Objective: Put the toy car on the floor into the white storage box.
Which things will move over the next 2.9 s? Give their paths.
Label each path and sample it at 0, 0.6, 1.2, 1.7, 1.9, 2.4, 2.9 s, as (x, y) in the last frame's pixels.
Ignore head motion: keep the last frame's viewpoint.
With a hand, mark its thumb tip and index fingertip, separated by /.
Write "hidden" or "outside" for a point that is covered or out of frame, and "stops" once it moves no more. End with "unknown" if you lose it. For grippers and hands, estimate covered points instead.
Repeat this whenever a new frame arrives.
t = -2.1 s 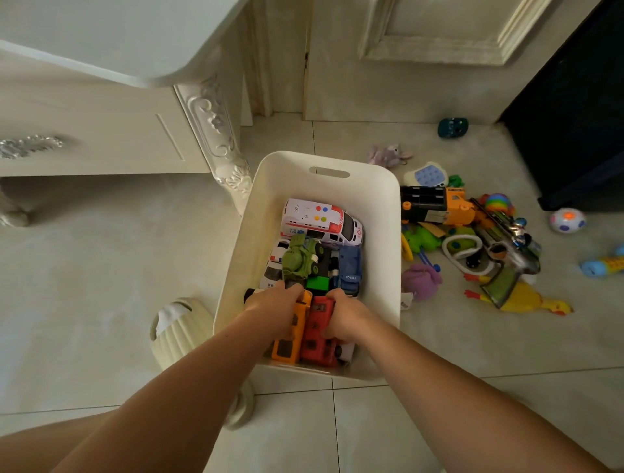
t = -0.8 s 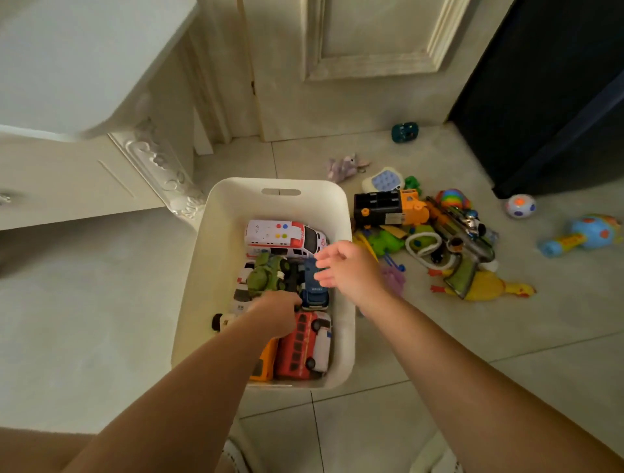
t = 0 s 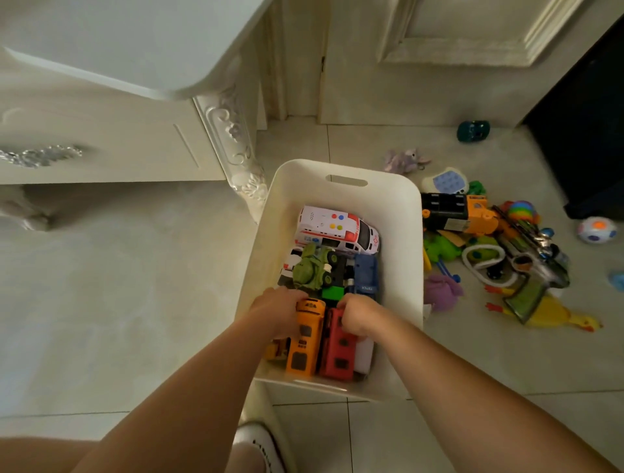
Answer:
orange toy school bus: (305, 337) (303, 349) (301, 361) stops
green toy military truck: (314, 267) (317, 255) (371, 318) (371, 332) (370, 332) (368, 339) (319, 259)
left hand: (301, 335)/(309, 292) (338, 329)/(334, 287) (340, 325)/(345, 304) (345, 334)/(345, 308) (343, 334)/(348, 304) (341, 330)/(339, 302) (341, 335)/(337, 302)
right hand: (347, 322)/(344, 315) (285, 276)/(301, 251) (348, 303)/(376, 276) (367, 329)/(376, 309) (370, 334)/(377, 306) (359, 342)/(373, 310) (311, 273)/(323, 254)

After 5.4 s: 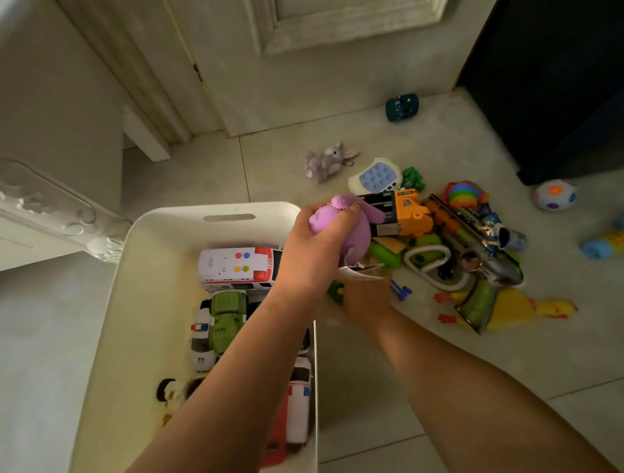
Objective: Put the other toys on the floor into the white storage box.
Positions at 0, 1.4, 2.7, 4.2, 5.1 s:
purple plush toy with tag: (346, 226) (97, 356) (79, 337) (144, 350) (221, 374)
green and yellow frog rattle toys: (375, 265) (213, 261) (176, 336) (182, 289) (182, 289)
left hand: (359, 210)/(352, 214) (105, 328)/(141, 327) (71, 311)/(114, 303) (133, 330)/(152, 338) (177, 333)/(198, 314)
right hand: (346, 295)/(341, 285) (219, 293)/(214, 213) (183, 374)/(170, 328) (150, 324)/(163, 305) (199, 377)/(193, 381)

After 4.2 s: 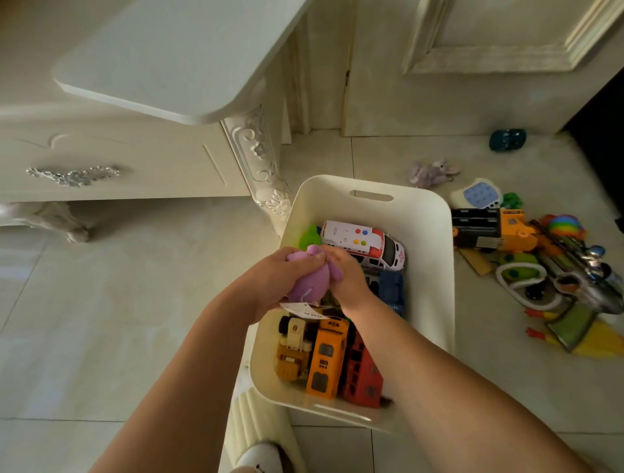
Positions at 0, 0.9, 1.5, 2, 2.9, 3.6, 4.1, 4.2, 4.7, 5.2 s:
purple plush toy with tag: (311, 276) (364, 311) (301, 370) hidden hidden hidden (305, 353) stops
orange and black toy truck: (493, 229) (493, 229) (493, 229) (493, 229) (495, 225) (510, 207) (518, 215) (527, 211) (393, 197) (360, 295)
green toy gun with action figure: (583, 290) (583, 290) (583, 290) (583, 290) (583, 290) (569, 280) (571, 270) (572, 258) (536, 212) (417, 284)
left hand: (328, 253)/(331, 265) (326, 273)/(336, 265) (342, 268)/(350, 255) (452, 204)/(462, 197) (491, 237)/(490, 243) (536, 212)/(514, 211) (542, 223)/(528, 220) (550, 222)/(537, 221) (375, 184)/(402, 200) (346, 274)/(355, 293)
right hand: (313, 259)/(308, 252) (346, 309)/(338, 312) (318, 386)/(298, 339) (467, 244)/(454, 243) (528, 224)/(541, 221) (583, 267)/(616, 252) (578, 272)/(607, 264) (588, 264)/(606, 256) (540, 214)/(549, 171) (402, 321)/(409, 284)

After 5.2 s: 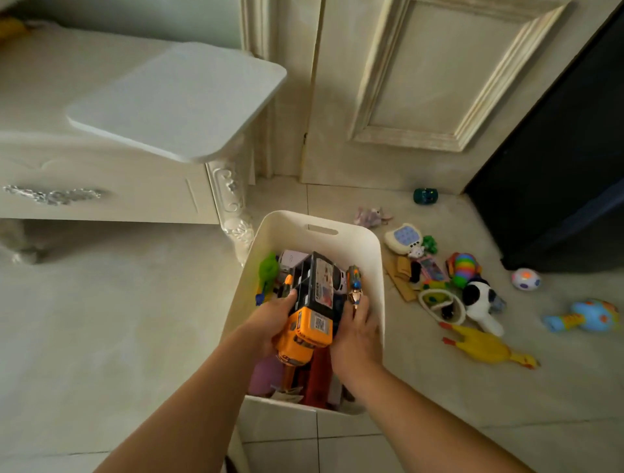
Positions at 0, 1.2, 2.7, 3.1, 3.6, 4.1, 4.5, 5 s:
orange and black toy truck: (310, 307) (324, 310) (319, 304) stops
green toy gun with action figure: (355, 297) (350, 311) stops
yellow rubber chicken: (485, 346) (485, 346) (496, 341) (493, 332) (442, 300) (436, 293) (445, 287) (335, 218)
white and black dog bubble gun: (481, 303) (481, 303) (481, 303) (481, 303) (482, 292) (475, 310) (491, 303) (417, 209)
left hand: (299, 288)/(306, 306) (329, 312)/(315, 326) (438, 325)/(435, 316) (447, 346)/(426, 317) (455, 324)/(430, 310) (450, 315)/(423, 306) (461, 310)/(435, 303) (355, 244)/(329, 243)
right hand: (343, 327)/(349, 298) (330, 351)/(326, 308) (459, 354)/(466, 320) (464, 318)/(470, 311) (495, 286)/(480, 290) (469, 328)/(492, 316) (489, 310)/(520, 307) (418, 233)/(433, 215)

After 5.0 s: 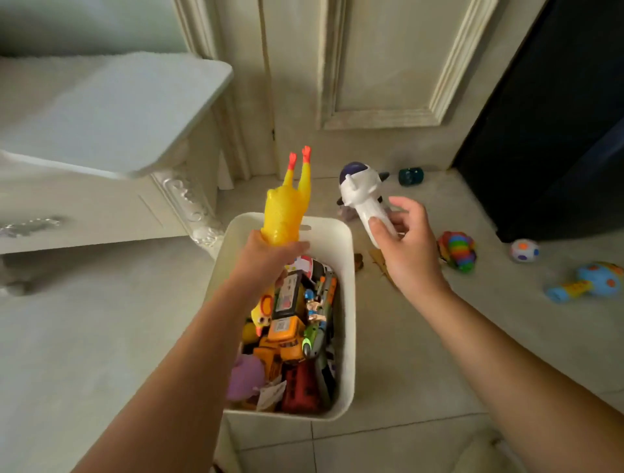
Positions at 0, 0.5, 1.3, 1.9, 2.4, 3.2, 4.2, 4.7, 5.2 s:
purple plush toy with tag: (245, 376) (245, 376) (245, 376) (245, 376) (245, 376) (245, 376) (245, 376) (290, 344) (310, 380)
yellow rubber chicken: (283, 216) (193, 255) (195, 263) (254, 290) (291, 313) (253, 352) (253, 380) (255, 371) (259, 395)
white and black dog bubble gun: (365, 195) (230, 278) (200, 311) (173, 322) stops
left hand: (309, 241)/(285, 242) (225, 277)/(208, 280) (225, 284)/(208, 289) (276, 318)/(249, 301) (251, 357)/(245, 358) (221, 329)/(217, 316) (236, 346)/(237, 344) (237, 340)/(242, 335) (260, 369)/(254, 349)
right hand: (373, 220)/(389, 199) (258, 308)/(256, 294) (258, 332)/(249, 312) (267, 279)/(259, 285) (269, 309)/(298, 289) (265, 359)/(255, 323) (238, 378)/(256, 373) (278, 350)/(284, 340) (312, 359)/(309, 354)

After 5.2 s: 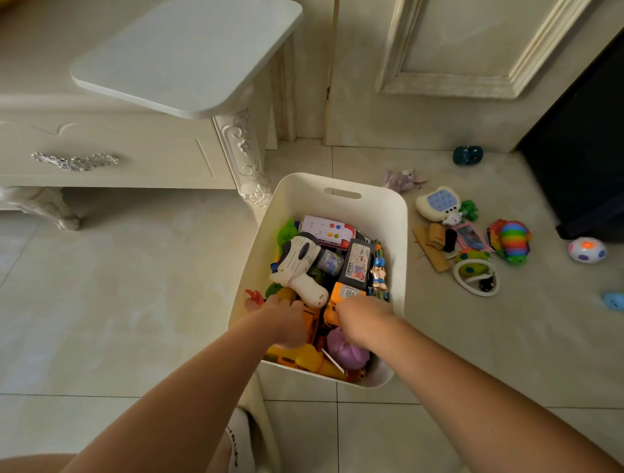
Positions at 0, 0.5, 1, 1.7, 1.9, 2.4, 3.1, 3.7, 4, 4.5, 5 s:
yellow rubber chicken: (297, 353) (301, 365) (298, 364) (295, 359) stops
white and black dog bubble gun: (298, 267) (293, 267) (282, 283) (293, 271) stops
yellow spotted ball: (473, 264) (473, 264) (473, 264) (473, 264) (473, 264) (473, 264) (466, 243) (448, 248) (464, 243) (388, 192) (288, 220)
rainbow caterpillar toy: (514, 241) (514, 241) (514, 241) (514, 241) (514, 241) (514, 241) (514, 241) (516, 229) (513, 221) (467, 194) (336, 211)
left hand: (301, 329)/(293, 310) (303, 343)/(297, 341) (297, 337)/(291, 342) (294, 331)/(295, 309) (355, 280)/(360, 275) (465, 273)/(463, 257) (468, 229)/(469, 237) (455, 234)/(453, 241) (470, 230)/(466, 236) (378, 178)/(383, 184) (296, 214)/(275, 200)
right hand: (354, 327)/(349, 322) (307, 292)/(306, 272) (303, 301)/(301, 289) (352, 266)/(338, 264) (427, 248)/(414, 244) (481, 269)/(493, 257) (462, 241)/(470, 225) (497, 243)/(497, 235) (506, 226)/(499, 219) (477, 190)/(463, 171) (349, 203)/(336, 199)

